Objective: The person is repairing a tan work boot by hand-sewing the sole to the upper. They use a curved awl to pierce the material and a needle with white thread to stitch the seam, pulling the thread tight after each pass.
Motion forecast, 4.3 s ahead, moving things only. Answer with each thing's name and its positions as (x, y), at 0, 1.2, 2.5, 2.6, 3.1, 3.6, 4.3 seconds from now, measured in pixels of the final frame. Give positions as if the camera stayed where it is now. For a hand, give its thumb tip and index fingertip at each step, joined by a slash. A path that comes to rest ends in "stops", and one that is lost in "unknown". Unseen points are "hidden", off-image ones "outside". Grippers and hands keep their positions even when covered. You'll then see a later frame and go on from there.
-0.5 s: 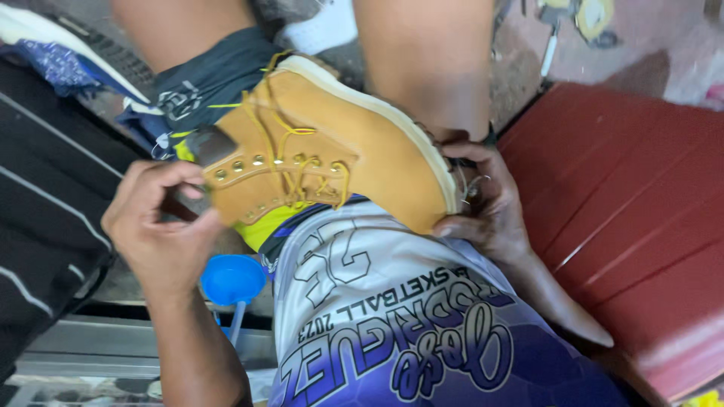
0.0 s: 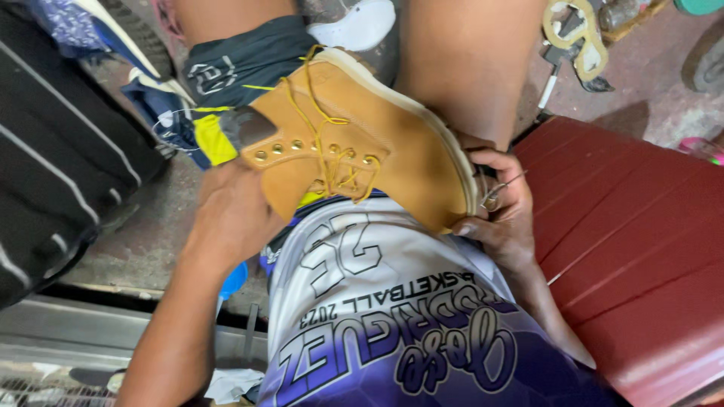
tan work boot: (351, 141) (355, 148) (363, 154) (357, 147) (366, 144) (327, 152) (357, 158)
sewing awl: (492, 201) (482, 220) (489, 215) (485, 216) (485, 226) (493, 230) (504, 235)
white thread: hidden (470, 204) hidden hidden (479, 202) (434, 210) (487, 231)
left hand: (300, 184)/(304, 164) (269, 185)/(259, 158) (265, 175)/(255, 171) (282, 176)/(271, 165) (301, 170)/(298, 149) (304, 175)/(301, 142) (259, 172)/(262, 149)
right hand: (457, 227)/(473, 154) (444, 246)/(455, 178) (449, 250)/(469, 178) (448, 250)/(466, 177) (454, 267)/(473, 169) (515, 277)/(539, 171) (479, 272)/(491, 239)

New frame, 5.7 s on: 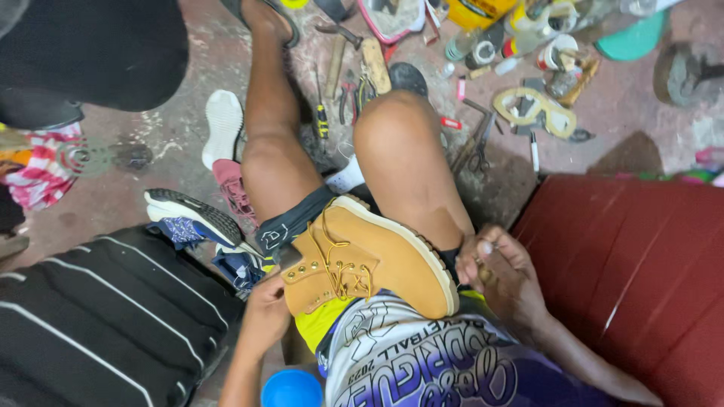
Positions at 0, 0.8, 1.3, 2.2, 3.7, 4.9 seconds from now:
tan work boot: (368, 258) (351, 257) (276, 297) (270, 277) (250, 347) (331, 224)
sewing awl: (484, 272) (494, 255) (351, 302) (357, 268) (394, 225) (390, 225)
white thread: hidden (433, 277) (302, 360) (315, 325) outside hidden
left hand: (298, 289)/(304, 284) (413, 319)/(397, 247) (346, 354)/(251, 330) (349, 327)/(255, 317) outside/(139, 333) (231, 184)/(276, 158)
right hand: (480, 249)/(482, 257) (473, 264)/(475, 271) (334, 332)/(344, 325) (338, 289)/(353, 286) (384, 229)/(385, 236) (391, 230)/(380, 234)

